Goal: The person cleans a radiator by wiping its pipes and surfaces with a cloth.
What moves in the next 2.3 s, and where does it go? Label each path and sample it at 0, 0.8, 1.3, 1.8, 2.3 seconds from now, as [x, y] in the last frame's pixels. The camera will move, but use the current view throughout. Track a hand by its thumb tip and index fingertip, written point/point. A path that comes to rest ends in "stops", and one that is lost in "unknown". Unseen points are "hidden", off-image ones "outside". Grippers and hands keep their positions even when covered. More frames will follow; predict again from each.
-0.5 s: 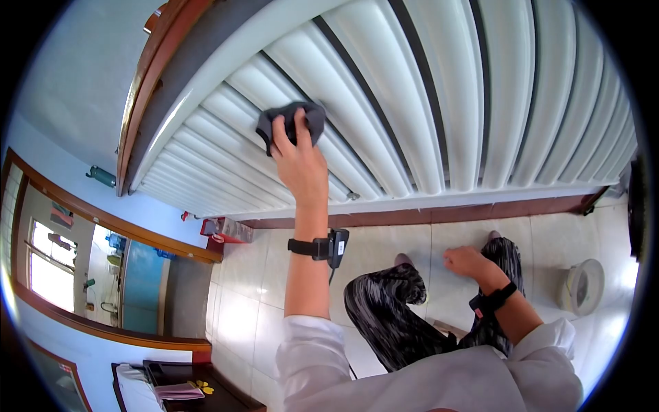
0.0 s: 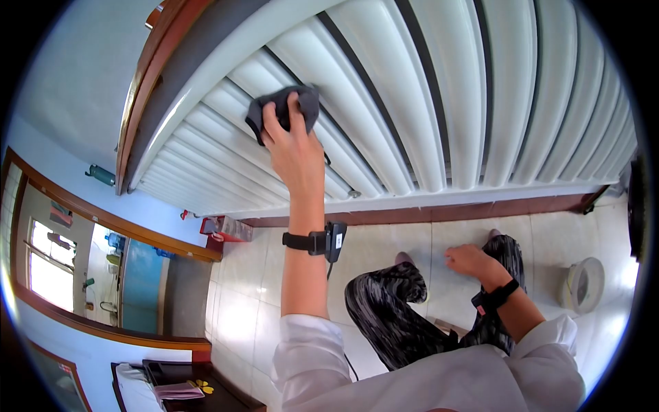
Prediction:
dark gray cloth: [283, 110] [301, 129] [330, 123] [328, 120] [313, 71]
left hand: [306, 128]/[297, 98] [321, 136]/[311, 113] [340, 120]/[327, 105] [335, 114]/[322, 104] [335, 82]/[327, 60]

